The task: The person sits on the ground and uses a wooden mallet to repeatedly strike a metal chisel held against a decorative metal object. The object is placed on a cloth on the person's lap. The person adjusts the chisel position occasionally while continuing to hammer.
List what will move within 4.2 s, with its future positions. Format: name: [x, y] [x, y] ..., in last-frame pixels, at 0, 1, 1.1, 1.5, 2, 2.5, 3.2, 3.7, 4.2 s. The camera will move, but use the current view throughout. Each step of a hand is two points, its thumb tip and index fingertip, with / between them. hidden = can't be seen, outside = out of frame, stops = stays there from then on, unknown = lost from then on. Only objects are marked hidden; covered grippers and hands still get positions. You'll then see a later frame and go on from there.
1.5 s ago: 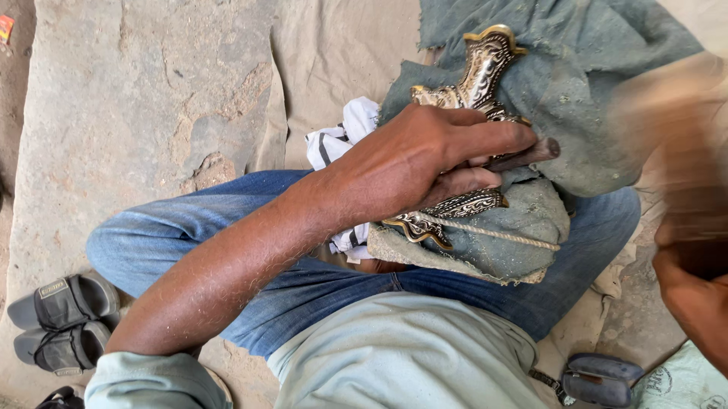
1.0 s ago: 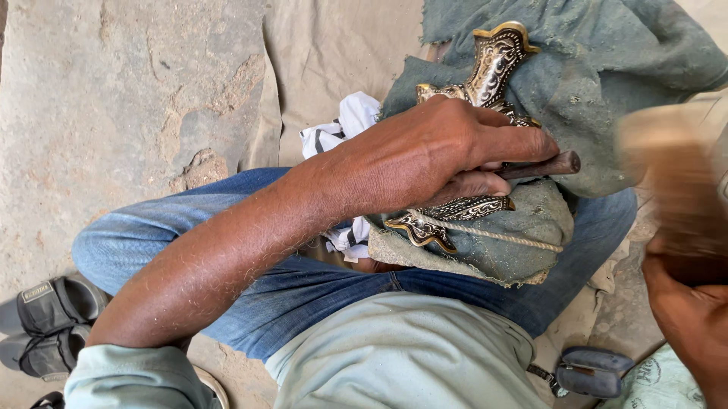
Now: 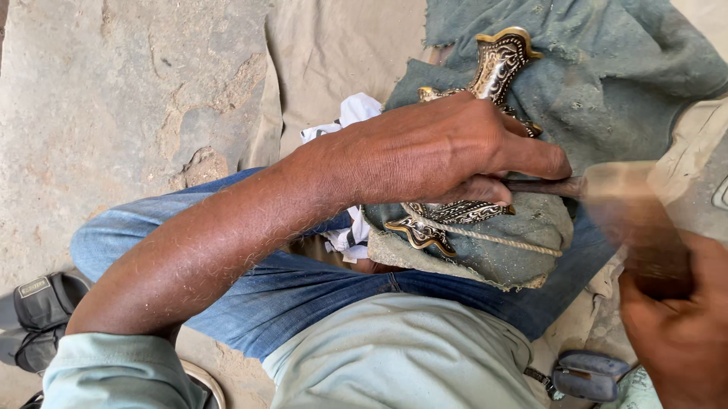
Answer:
wooden mallet stick: [643, 227] [700, 293] [650, 225] [688, 266] [670, 62] [590, 117] [605, 124] [682, 86] hidden
metal chisel: [537, 186] [543, 192] [540, 190] [488, 112] [477, 122] [484, 137] [502, 135] [510, 138] [516, 139]
left hand: [513, 208]/[570, 170] [517, 209]/[569, 176] [524, 206]/[573, 171] [491, 152]/[480, 113] [479, 159]/[475, 101] [484, 167]/[490, 108] [490, 173]/[495, 123] [495, 170]/[507, 120] [499, 171]/[514, 124]
right hand: [627, 265]/[647, 264] [634, 266]/[671, 247] [621, 277]/[653, 253] [611, 251]/[647, 225] [657, 157]/[661, 148] [660, 154]/[651, 107] [647, 179]/[651, 163] [648, 206]/[653, 196] [648, 226]/[656, 219]

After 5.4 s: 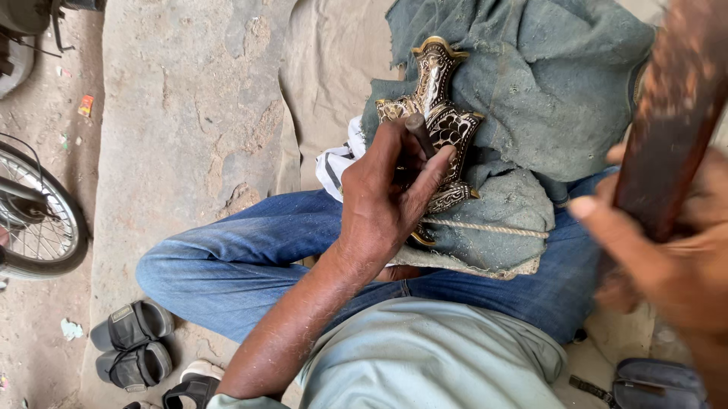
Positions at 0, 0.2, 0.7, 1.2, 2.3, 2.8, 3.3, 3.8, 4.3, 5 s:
wooden mallet stick: [677, 114] [631, 87] [571, 80] [573, 140] [582, 140] [619, 101] [682, 264] [702, 275] [643, 202] [659, 202]
metal chisel: [422, 139] [423, 145] [434, 140] [443, 149] [455, 147] [461, 141] [447, 115] [508, 147] stops
left hand: [448, 156]/[415, 148] [447, 159]/[422, 131] [450, 163]/[430, 135] [454, 164]/[438, 117] [458, 168]/[452, 120] [458, 171]/[458, 123] [465, 154]/[458, 104] [491, 175]/[528, 126] [489, 177]/[522, 131] [495, 173]/[523, 123]
right hand: [587, 210]/[613, 199] [622, 162]/[638, 150] [639, 156]/[618, 118] [654, 183]/[649, 162] [651, 194]/[656, 183] [651, 191]/[660, 182] [641, 195]/[658, 190] [642, 273]/[641, 257] [636, 289]/[645, 266] [656, 303]/[663, 279]

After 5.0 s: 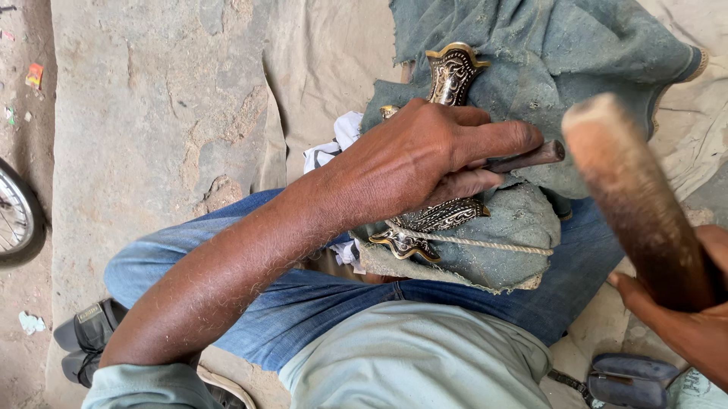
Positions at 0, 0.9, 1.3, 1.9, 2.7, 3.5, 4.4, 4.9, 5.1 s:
wooden mallet stick: [639, 204] [688, 187] [644, 215] [653, 111] [594, 101] [590, 138] [598, 141] [693, 108] [702, 105]
metal chisel: [523, 159] [527, 168] [525, 170] [445, 157] [457, 149] [468, 155] [480, 157] [484, 159] [486, 158]
left hand: [504, 186]/[538, 138] [503, 189]/[549, 151] [505, 185]/[539, 147] [462, 175]/[443, 142] [462, 175]/[458, 133] [470, 184]/[470, 140] [474, 188]/[480, 146] [476, 189]/[486, 142] [479, 187]/[490, 141]
right hand: [629, 300]/[637, 277] [615, 301]/[634, 287] [641, 292]/[662, 270] [628, 221]/[649, 208] [644, 186]/[647, 178] [671, 199]/[684, 189] [670, 208]/[690, 191] [649, 228]/[677, 203] [650, 227]/[669, 205]

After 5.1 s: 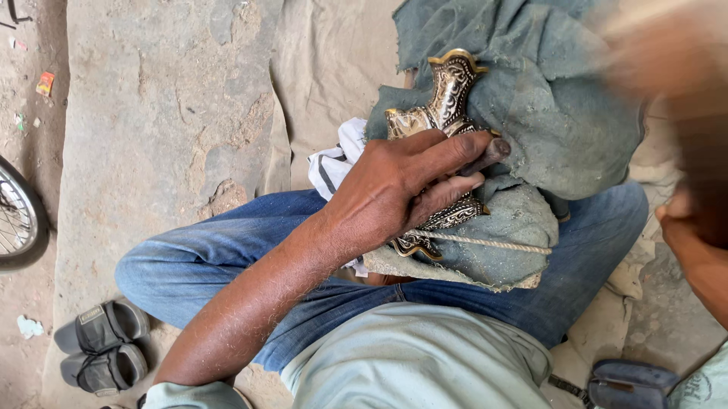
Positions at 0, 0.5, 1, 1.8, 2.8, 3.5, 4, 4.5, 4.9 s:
wooden mallet stick: [694, 114] [657, 247] [579, 106] [535, 116] [628, 77] [587, 91] [559, 101] [555, 109] [551, 117]
metal chisel: [483, 159] [436, 128] [426, 152] [431, 151] [442, 148] [426, 143] [436, 139] [442, 136] [450, 144]
left hand: [477, 188]/[487, 144] [451, 162]/[432, 125] [445, 162]/[421, 134] [449, 165]/[426, 139] [453, 176]/[438, 140] [445, 167]/[425, 126] [451, 163]/[429, 124] [453, 162]/[437, 124] [459, 167]/[448, 123]
right hand: [647, 233]/[665, 211] [630, 254]/[610, 210] [677, 182]/[671, 147] [660, 158]/[631, 93] [630, 144]/[614, 116] [632, 132]/[617, 107] [604, 122]/[589, 97] [622, 126]/[610, 105] [625, 130]/[614, 109]

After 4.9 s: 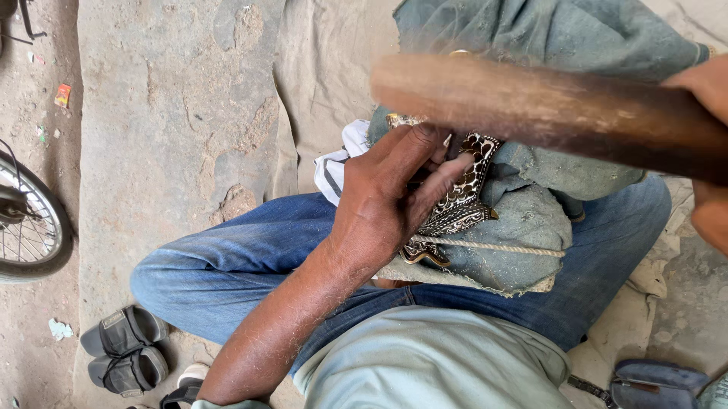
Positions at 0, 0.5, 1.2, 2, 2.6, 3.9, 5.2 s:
wooden mallet stick: [563, 110] [552, 93] [561, 81] [716, 175] outside [687, 170] [697, 266]
metal chisel: [455, 144] [466, 135] [477, 136] [492, 129] [536, 152] [529, 154] [524, 144]
left hand: [466, 167]/[452, 122] [469, 171]/[458, 129] [473, 173]/[468, 124] [490, 171]/[489, 115] [510, 181]/[539, 133] [507, 178]/[541, 132] [517, 175]/[515, 136]
right hand: [644, 121]/[632, 100] [637, 120]/[627, 98] [634, 128]/[628, 107] [611, 188]/[640, 163] [653, 271]/[671, 276] [638, 265]/[667, 253] [639, 263]/[660, 262]

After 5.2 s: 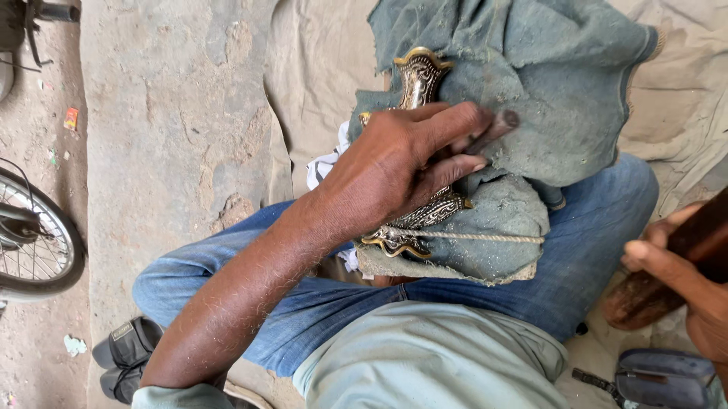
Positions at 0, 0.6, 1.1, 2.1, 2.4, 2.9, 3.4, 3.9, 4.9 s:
wooden mallet stick: [688, 248] [660, 130] [616, 174] [702, 241] [699, 264] [608, 188] [669, 274] [614, 109] [661, 219]
metal chisel: [489, 134] [491, 128] [494, 137] [500, 138] [499, 143] [507, 129] [453, 113] [466, 122] [513, 104]
left hand: [486, 164]/[479, 127] [480, 160]/[489, 116] [481, 161]/[501, 117] [480, 165]/[505, 119] [481, 168]/[500, 128] [490, 153]/[515, 109] [461, 148]/[442, 119] [466, 153]/[466, 111] [494, 144]/[530, 80]
right hand: [631, 249]/[652, 247] [632, 242]/[661, 240] [628, 236]/[655, 239] [627, 243]/[644, 233] [625, 258]/[638, 240] [616, 258]/[636, 244] [657, 231]/[671, 227] [674, 187]/[682, 171] [606, 253]/[629, 228]

